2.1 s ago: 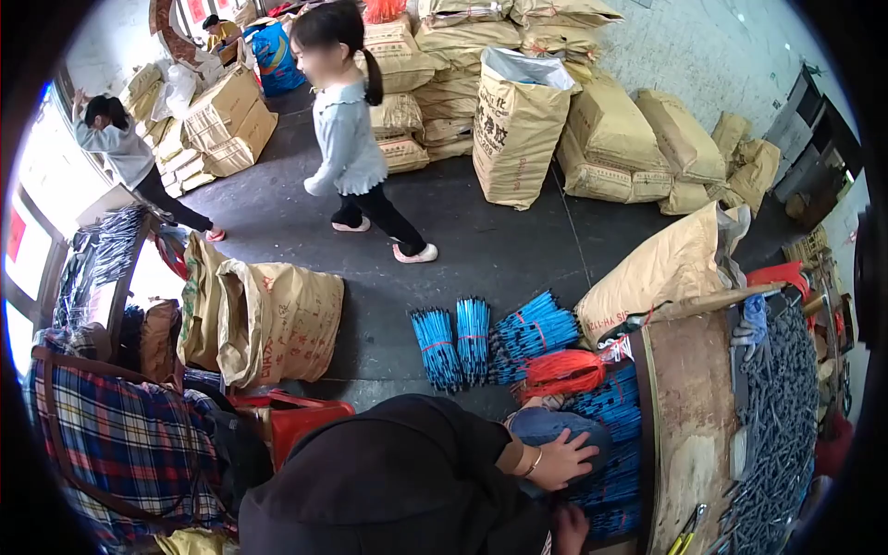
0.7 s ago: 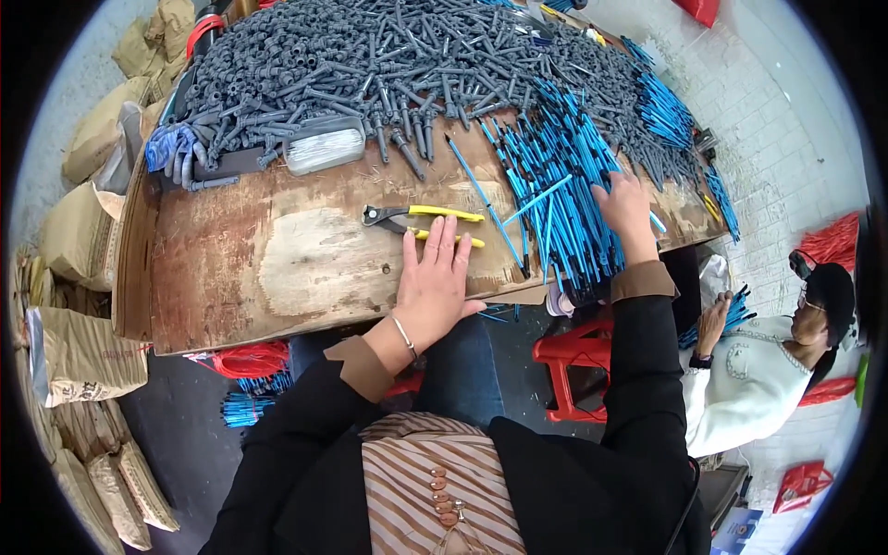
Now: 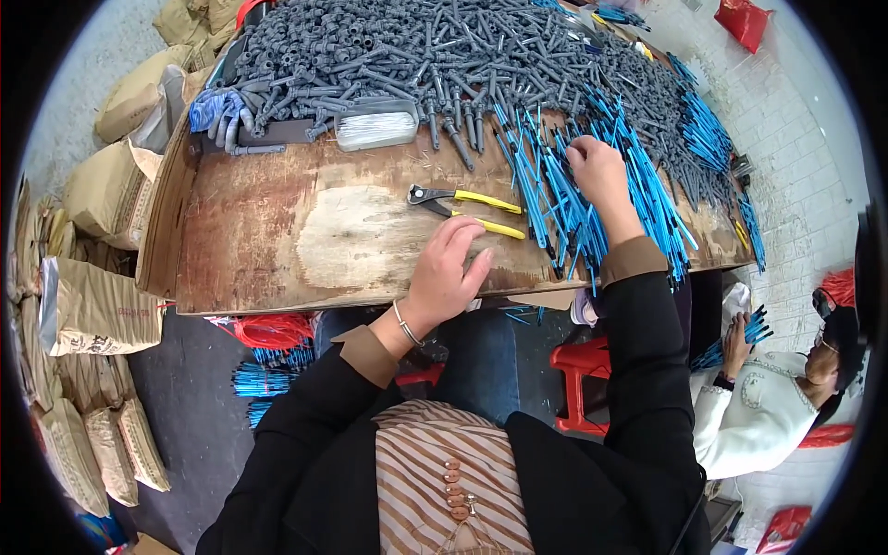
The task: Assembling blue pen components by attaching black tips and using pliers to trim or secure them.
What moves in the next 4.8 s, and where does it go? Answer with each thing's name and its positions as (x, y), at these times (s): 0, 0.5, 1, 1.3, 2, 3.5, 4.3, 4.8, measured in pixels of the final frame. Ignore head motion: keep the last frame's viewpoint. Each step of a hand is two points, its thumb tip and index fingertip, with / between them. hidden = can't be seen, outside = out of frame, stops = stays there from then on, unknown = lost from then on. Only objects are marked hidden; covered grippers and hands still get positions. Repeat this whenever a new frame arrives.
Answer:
bunch of blue rods with black tips: hidden hidden (509, 84) (426, 192) (408, 253) (407, 274) (409, 260) (402, 261)
left hand: (488, 257)/(485, 231) (437, 249)/(431, 227) (387, 188)/(394, 177) (390, 193)/(404, 177) (395, 250)/(405, 242) (386, 232)/(401, 223) (372, 221)/(382, 204) (379, 242)/(390, 227)
right hand: (574, 153)/(576, 150) (532, 139)/(541, 140) (533, 103)/(524, 101) (444, 228)/(440, 238) (536, 154)/(549, 157) (589, 97)/(589, 97) (506, 213)/(517, 206) (582, 165)/(592, 172)

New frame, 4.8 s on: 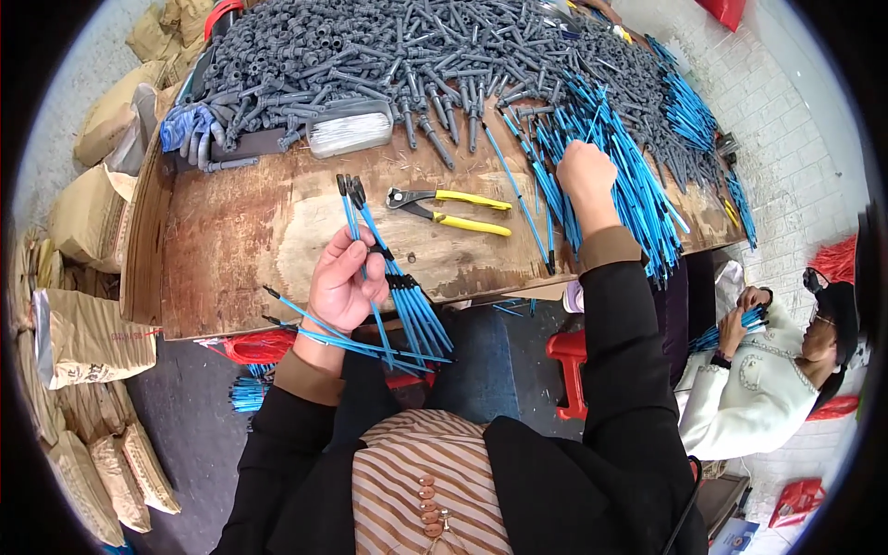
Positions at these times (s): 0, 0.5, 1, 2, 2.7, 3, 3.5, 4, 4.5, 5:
bunch of blue rods with black tips: (384, 271) (384, 269) (382, 274) (398, 275) (395, 275) (393, 278) (398, 277) (394, 292) (383, 284) (387, 295)
left hand: (359, 252)/(369, 236) (356, 230)/(369, 210) (347, 245)/(359, 229) (364, 249)/(379, 223) (370, 248)/(380, 228) (370, 240)/(378, 219) (367, 248)/(377, 221) (372, 258)/(383, 237) (368, 244)/(374, 228) (367, 273)/(375, 252)
right hand: (565, 154)/(577, 161) (470, 205)/(446, 191) (546, 167)/(569, 178) (437, 275)/(426, 255) (545, 141)/(550, 133) (538, 173)/(516, 131) (446, 298)/(434, 280) (530, 192)/(533, 185) (436, 322)/(447, 316) (491, 217)/(495, 216)

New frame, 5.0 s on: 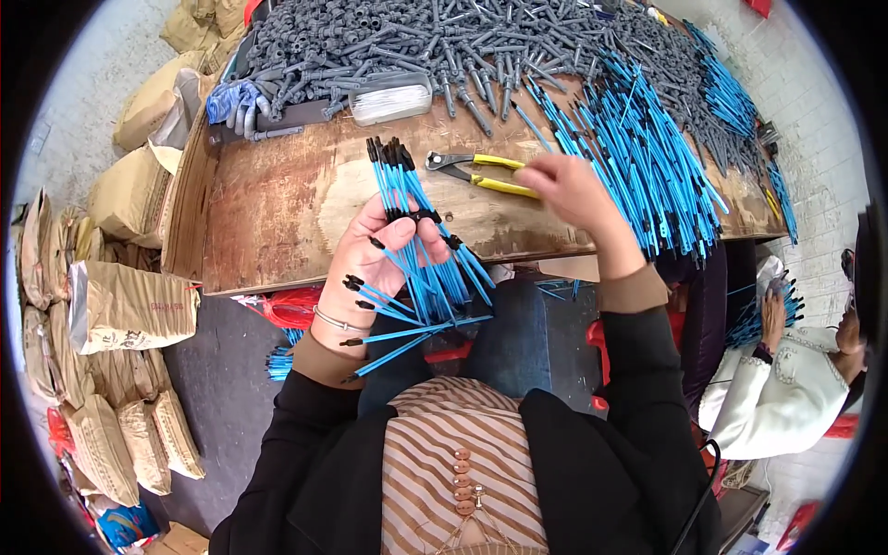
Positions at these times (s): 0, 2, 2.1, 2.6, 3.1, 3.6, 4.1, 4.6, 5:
bunch of blue rods with black tips: (420, 243) (426, 255) (425, 256) (424, 295) (410, 295) (409, 295) (406, 296) (401, 299) (401, 306)
left hand: (402, 220)/(410, 202) (433, 238)/(431, 222) (431, 236)/(430, 221) (434, 278)/(431, 255) (421, 270)/(422, 252) (417, 269)/(419, 253) (412, 265)/(415, 251) (414, 273)/(416, 254) (414, 281)/(417, 261)
right hand: (528, 181)/(532, 182) (421, 403)/(391, 360) (417, 418)/(388, 391) (462, 266)/(460, 222) (409, 247)/(414, 225) (414, 245)/(418, 224) (423, 248)/(421, 232) (411, 243)/(402, 221) (412, 251)/(399, 226)

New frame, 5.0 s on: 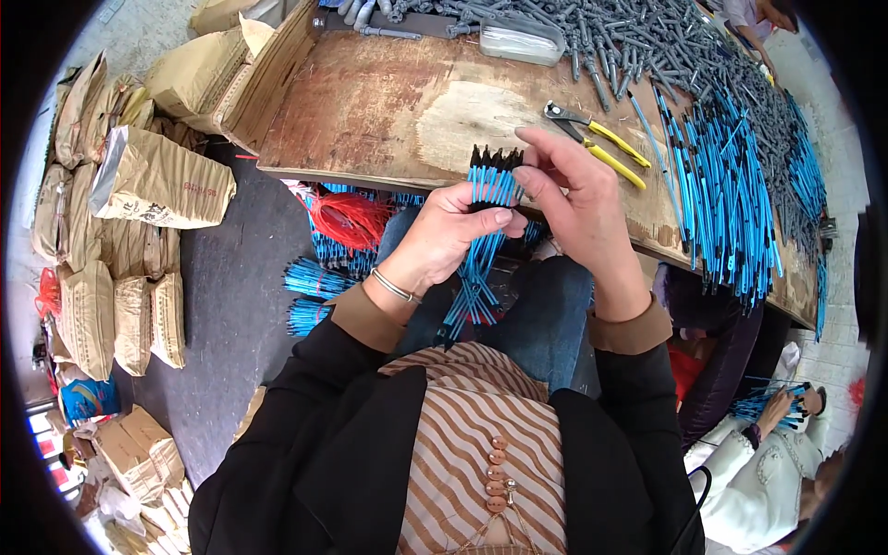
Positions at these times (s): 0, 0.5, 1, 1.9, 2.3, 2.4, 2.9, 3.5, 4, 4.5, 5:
bunch of blue rods with black tips: (486, 236) (481, 233) (482, 221) (481, 225) (478, 222) (477, 224) (478, 214) stops
thin metal wire: hidden hidden hidden hidden (518, 42) (520, 40) (529, 142) (523, 139) (518, 135) (513, 133) (508, 133)
left hand: (503, 216)/(512, 198) (503, 214)/(510, 194) (495, 209)/(508, 191) (495, 210)/(502, 193) (495, 211)/(504, 196) (494, 209)/(503, 193) stops
right hand: (522, 181)/(519, 151) (509, 174)/(509, 156) (548, 181)/(540, 155) (541, 38)/(537, 35) (532, 38)/(536, 40) (534, 34)/(538, 35) (547, 162)/(533, 148) (563, 171)/(536, 140) (563, 161)/(532, 135) (556, 151)/(525, 131) (536, 154)/(517, 139)

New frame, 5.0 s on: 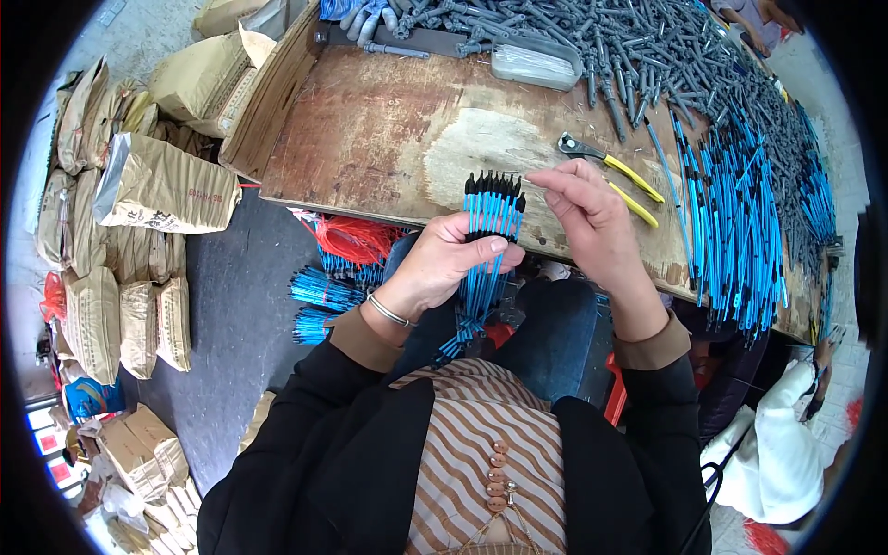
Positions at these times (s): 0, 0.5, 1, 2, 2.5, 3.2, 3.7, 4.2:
bunch of blue rods with black tips: (486, 257) (482, 256) (482, 257) (479, 263) (480, 263) (481, 262) (480, 265) (477, 280)
thin metal wire: (520, 175) (518, 175) (517, 173) (509, 181) (508, 183) (498, 180) (491, 179) (484, 255)
left hand: (500, 246)/(508, 231) (493, 239)/(505, 230) (495, 236)/(508, 229) (496, 243)/(508, 238) (497, 245)/(509, 240) (494, 247)/(508, 239) (494, 252)/(508, 239) (499, 272)/(514, 258)
right hand: (549, 197)/(530, 183) (548, 196)/(527, 181) (557, 197)/(533, 174) (542, 204)/(520, 184) (542, 208)/(520, 190) (538, 200)/(509, 186) (533, 199)/(499, 172) (564, 64)/(558, 53)

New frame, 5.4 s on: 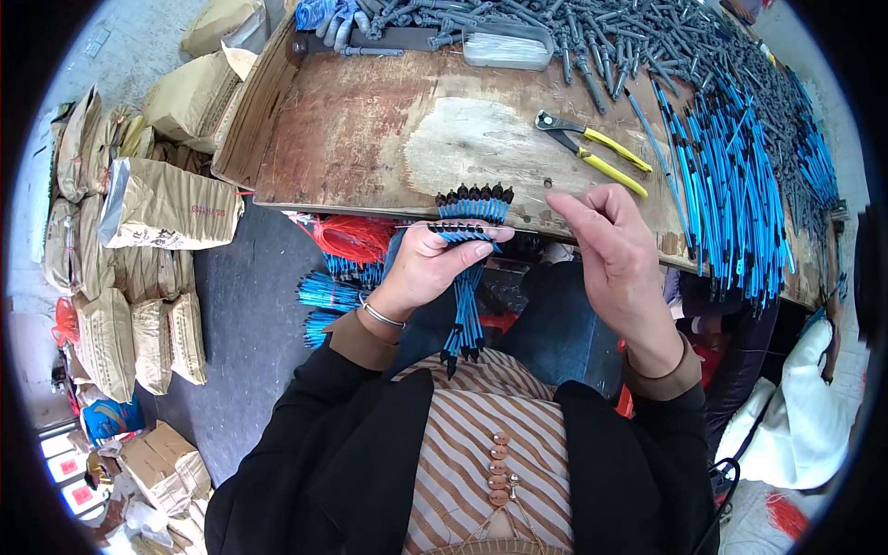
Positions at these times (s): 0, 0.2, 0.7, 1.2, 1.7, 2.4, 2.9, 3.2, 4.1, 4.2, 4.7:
bunch of blue rods with black tips: (468, 264) (466, 262) (465, 264) (467, 264) (468, 266) (471, 268) (472, 270) (471, 269) (455, 277) (455, 277) (467, 279)
thin metal wire: (451, 228) (450, 226) (452, 227) (451, 228) (452, 227) (453, 227) (453, 228) (454, 229) (439, 237) (438, 239) (448, 248)
thin metal wire: (538, 196) (538, 194) (533, 196) (532, 192) (518, 195) (508, 196) (496, 199) (489, 197) (453, 212) stops
right hand: (577, 230)/(551, 200) (576, 229)/(550, 201) (569, 229)/(545, 201) (575, 226)/(549, 197) (559, 219)/(531, 198) (540, 207)/(521, 196) (527, 218)/(511, 197) (516, 216)/(498, 191) (498, 220)/(465, 205) (496, 220)/(465, 208) (480, 233)/(459, 215)

